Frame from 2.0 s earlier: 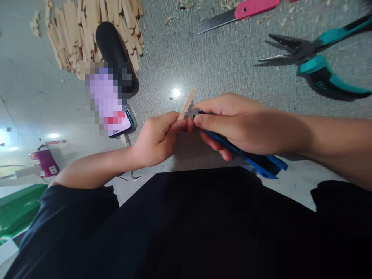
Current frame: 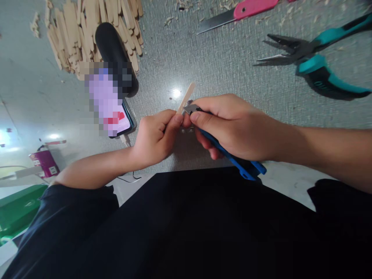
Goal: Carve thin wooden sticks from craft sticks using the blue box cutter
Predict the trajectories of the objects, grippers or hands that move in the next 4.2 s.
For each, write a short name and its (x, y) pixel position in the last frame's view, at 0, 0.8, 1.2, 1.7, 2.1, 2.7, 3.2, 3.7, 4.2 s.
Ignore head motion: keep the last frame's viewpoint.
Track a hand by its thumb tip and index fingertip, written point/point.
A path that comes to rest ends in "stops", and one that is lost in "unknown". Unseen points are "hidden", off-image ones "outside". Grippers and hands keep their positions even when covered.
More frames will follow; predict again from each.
blue box cutter: (222, 147) (228, 150) (228, 145) (229, 127) (218, 120) (229, 134) (223, 135) (216, 110) (215, 110)
left hand: (187, 114)/(182, 132) (188, 116)/(184, 133) (190, 111)/(181, 135) (187, 115)/(176, 137) (192, 113)/(176, 135) (197, 112)/(181, 135) (193, 106)/(181, 128) (188, 123)/(182, 136) (187, 113)/(184, 127)
right hand: (183, 119)/(190, 128) (188, 121)/(195, 132) (189, 119)/(202, 132) (192, 118)/(207, 134) (197, 118)/(215, 127) (188, 116)/(199, 131) (189, 119)/(198, 136) (187, 109)/(190, 115) (184, 111)/(200, 117)

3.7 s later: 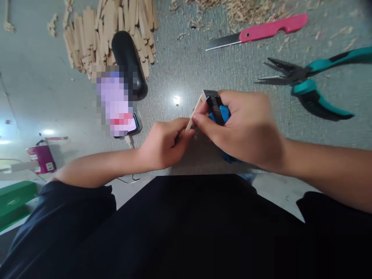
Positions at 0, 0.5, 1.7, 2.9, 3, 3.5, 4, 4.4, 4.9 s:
wooden craft stick: (194, 115) (188, 108) (191, 112) (189, 116) (189, 115) (192, 114) (190, 108) (196, 103) (208, 133)
blue box cutter: (221, 119) (220, 119) (229, 145) (224, 160) (224, 160) (228, 158) (237, 150) (220, 130) (226, 139)
left hand: (193, 129)/(187, 141) (193, 120)/(189, 132) (188, 125)/(190, 136) (189, 127)/(186, 141) (188, 126)/(184, 141) (193, 123)/(188, 138) (194, 116)/(182, 136) (202, 110)/(184, 131) (213, 151)/(185, 158)
right hand: (193, 116)/(196, 122) (192, 117)/(206, 124) (196, 120)/(192, 128) (185, 125)/(194, 135) (186, 126)/(194, 136) (182, 125)/(193, 137) (189, 121)/(190, 130) (186, 127)/(201, 135) (192, 148)/(204, 155)

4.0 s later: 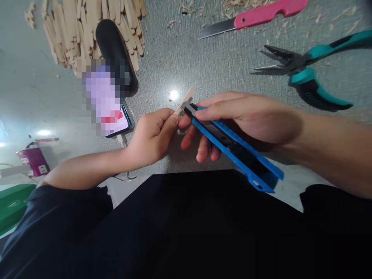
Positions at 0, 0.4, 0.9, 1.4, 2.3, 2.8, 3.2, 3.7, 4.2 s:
wooden craft stick: (183, 104) (187, 99) (199, 131) (200, 143) (186, 107) (185, 108) (185, 112) (186, 109) (187, 109)
blue box cutter: (231, 146) (213, 127) (218, 136) (219, 141) (221, 150) (225, 152) (231, 154) (230, 151) (235, 144)
left hand: (187, 112)/(176, 134) (192, 106)/(177, 129) (203, 150)/(178, 157) (195, 161)/(175, 159) (181, 122)/(178, 132) (184, 123)/(174, 134) (180, 126)/(175, 136) (186, 120)/(175, 133) (183, 119)/(177, 133)
right hand: (182, 117)/(183, 127) (177, 124)/(195, 132) (184, 147)/(198, 153) (210, 142)/(221, 152) (186, 130)/(189, 131) (182, 129)/(186, 130) (182, 131)/(187, 133) (180, 130)/(188, 135) (181, 132)/(196, 140)

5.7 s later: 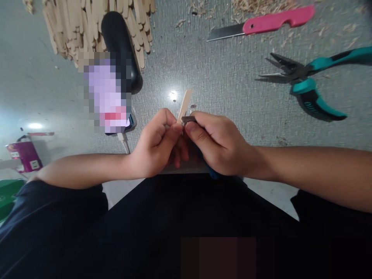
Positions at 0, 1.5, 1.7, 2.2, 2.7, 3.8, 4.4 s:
wooden craft stick: (183, 110) (189, 109) (187, 108) (190, 114) (184, 103) (191, 107) (189, 110)
blue box cutter: (201, 143) (219, 145) (236, 134) (220, 138) (227, 128) (214, 136) (223, 122)
left hand: (191, 125)/(175, 134) (192, 122)/(175, 132) (188, 119)/(173, 131) (187, 128)/(175, 137) (184, 114)/(172, 127) (198, 123)/(173, 135) (196, 123)/(174, 133)
right hand: (177, 128)/(189, 147) (177, 121)/(196, 138) (198, 87)/(214, 121) (171, 122)/(192, 129) (181, 112)/(208, 122) (184, 123)/(196, 138) (192, 105)/(205, 121)

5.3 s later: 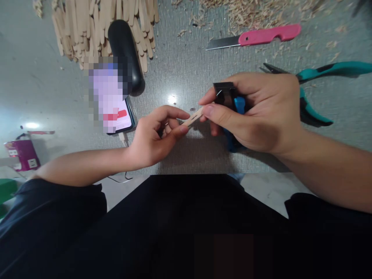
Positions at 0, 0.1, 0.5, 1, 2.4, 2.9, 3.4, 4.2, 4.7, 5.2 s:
wooden craft stick: (193, 118) (193, 115) (186, 110) (188, 112) (190, 111) (188, 112) (185, 112) (190, 118) stops
blue box cutter: (230, 110) (232, 107) (227, 134) (220, 150) (228, 150) (223, 150) (210, 124) (200, 126) stops
left hand: (194, 127)/(186, 123) (194, 125)/(182, 128) (190, 118)/(175, 126) (195, 119)/(177, 128) (194, 118)/(179, 123) (192, 120)/(179, 125) (187, 118)/(179, 124) (189, 125)/(182, 130) stops
right hand: (196, 108)/(200, 108) (199, 100)/(203, 103) (199, 108)/(202, 110) (189, 121)/(188, 131) (192, 119)/(190, 126) (191, 119)/(190, 131) (196, 125)/(209, 123) (190, 130)/(207, 140) (192, 129)/(211, 137) (190, 131)/(214, 143)

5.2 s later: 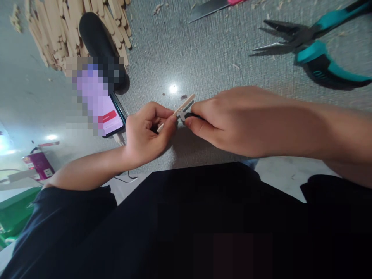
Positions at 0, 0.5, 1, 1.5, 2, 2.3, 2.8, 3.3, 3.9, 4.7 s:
wooden craft stick: (179, 110) (179, 111) (179, 114) (178, 115) (178, 113) (178, 112) (178, 112) (177, 109) (177, 109) (178, 102)
blue box cutter: (194, 117) (194, 117) (194, 118) (198, 116) (199, 115) (205, 114) (200, 116) (200, 114) (213, 98) (199, 114)
left hand: (181, 115)/(173, 121) (180, 116)/(173, 122) (178, 118)/(174, 125) (177, 120)/(174, 126) (177, 115)/(173, 123) (175, 115)/(170, 124) (174, 115)/(171, 123) (176, 112)/(169, 122) (174, 110)/(169, 120) (178, 108)/(169, 117)
right hand: (184, 122)/(212, 132) (184, 122)/(213, 130) (187, 120)/(206, 133) (190, 118)/(201, 120) (192, 116)/(197, 114) (195, 114)/(208, 117) (191, 117)/(200, 127) (191, 114)/(201, 114) (201, 98)/(217, 102) (191, 113)/(199, 116)

